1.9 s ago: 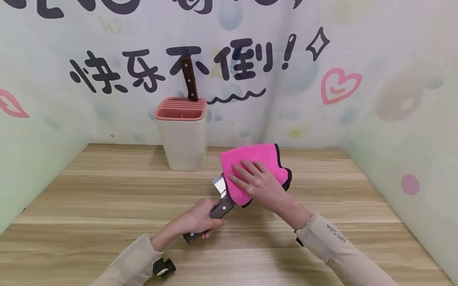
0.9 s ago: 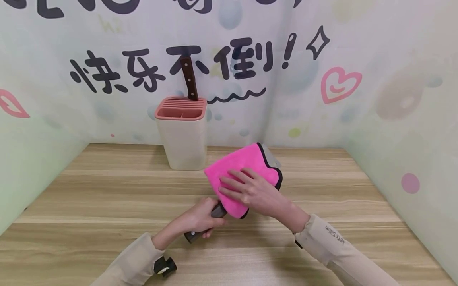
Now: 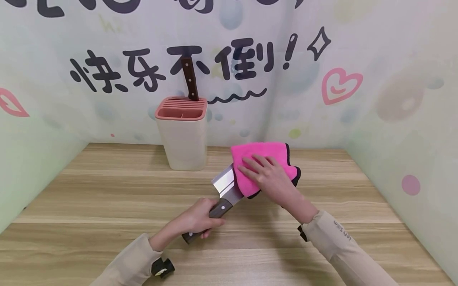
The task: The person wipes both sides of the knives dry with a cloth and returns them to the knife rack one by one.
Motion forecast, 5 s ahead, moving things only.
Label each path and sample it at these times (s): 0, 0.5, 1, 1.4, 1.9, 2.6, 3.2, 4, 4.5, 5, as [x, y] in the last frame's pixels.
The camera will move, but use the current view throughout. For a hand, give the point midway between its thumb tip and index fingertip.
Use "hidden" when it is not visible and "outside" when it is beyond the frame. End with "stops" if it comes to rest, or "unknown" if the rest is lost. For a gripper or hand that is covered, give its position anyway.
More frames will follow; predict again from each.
steel cleaver with dark handle: [229, 191] [230, 190] [230, 190] [230, 189] [227, 193] [221, 203] [222, 202] [229, 189] stops
pink cloth with black trim: [263, 166] [274, 162] [277, 162] [272, 165] [258, 171] [247, 179] [248, 178] [265, 168] [274, 166] [280, 163]
right hand: [247, 171] [257, 164] [259, 164] [254, 169] [243, 179] [234, 193] [235, 192] [249, 175] [257, 169] [261, 166]

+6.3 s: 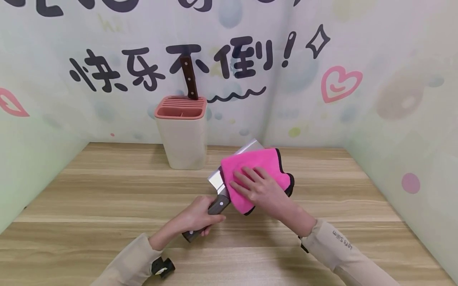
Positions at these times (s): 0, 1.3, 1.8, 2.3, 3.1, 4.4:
steel cleaver with dark handle: [223, 193] [223, 196] [228, 189] [230, 186] stops
pink cloth with black trim: [255, 176] [253, 177] [262, 171] [272, 166] [284, 161] [287, 162]
right hand: [240, 186] [238, 189] [246, 179] [255, 170] [267, 163] [269, 164]

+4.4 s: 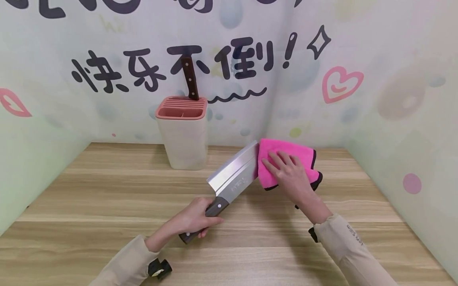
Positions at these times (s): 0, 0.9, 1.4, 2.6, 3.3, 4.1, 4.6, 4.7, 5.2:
steel cleaver with dark handle: [229, 186] [229, 187] [224, 193] [229, 188] [231, 188] [231, 190] [229, 193] [228, 194] [222, 204]
pink cloth with black trim: [288, 163] [269, 175] [257, 182] [267, 174] [281, 164] [276, 168] [264, 176] [261, 178] [252, 184]
right hand: [269, 164] [251, 179] [241, 191] [250, 180] [264, 166] [260, 169] [248, 181] [246, 184] [236, 193]

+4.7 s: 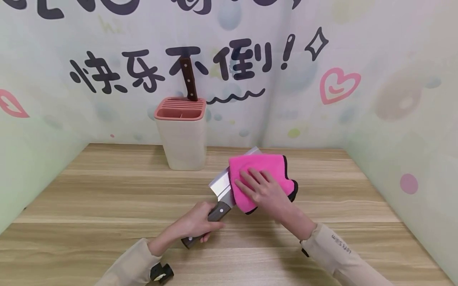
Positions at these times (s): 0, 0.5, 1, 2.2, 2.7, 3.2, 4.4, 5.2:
steel cleaver with dark handle: [227, 195] [221, 205] [220, 210] [229, 193] [229, 192] [229, 191] [223, 198] [219, 211]
pink cloth with black trim: [260, 179] [251, 184] [247, 186] [268, 169] [274, 164] [276, 162] [254, 176] [243, 179]
right hand: [244, 184] [235, 193] [232, 198] [252, 173] [257, 167] [259, 165] [237, 182] [228, 190]

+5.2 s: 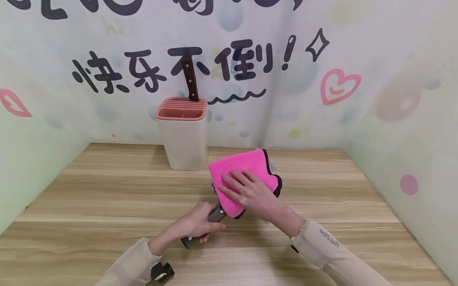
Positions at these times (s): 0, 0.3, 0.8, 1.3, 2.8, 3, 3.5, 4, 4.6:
steel cleaver with dark handle: [220, 211] [219, 211] [221, 210] [227, 196] [229, 192] [226, 194] [220, 201] [220, 202] [228, 189]
pink cloth with black trim: [244, 179] [243, 179] [245, 176] [257, 171] [262, 170] [258, 174] [249, 181] [248, 180] [264, 171]
right hand: [229, 190] [228, 190] [231, 189] [242, 179] [246, 176] [241, 181] [235, 192] [236, 193] [249, 177]

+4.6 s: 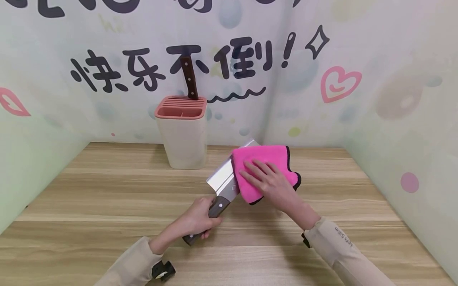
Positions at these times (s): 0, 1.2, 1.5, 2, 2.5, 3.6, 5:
steel cleaver with dark handle: [228, 188] [229, 185] [230, 185] [233, 186] [236, 188] [219, 195] [234, 186]
pink cloth with black trim: [263, 170] [272, 157] [274, 155] [276, 148] [272, 148] [248, 168] [273, 149]
left hand: [219, 217] [220, 211] [222, 210] [222, 209] [225, 210] [227, 204] [223, 211]
right hand: [249, 176] [271, 162] [274, 157] [273, 149] [269, 150] [231, 182] [258, 151]

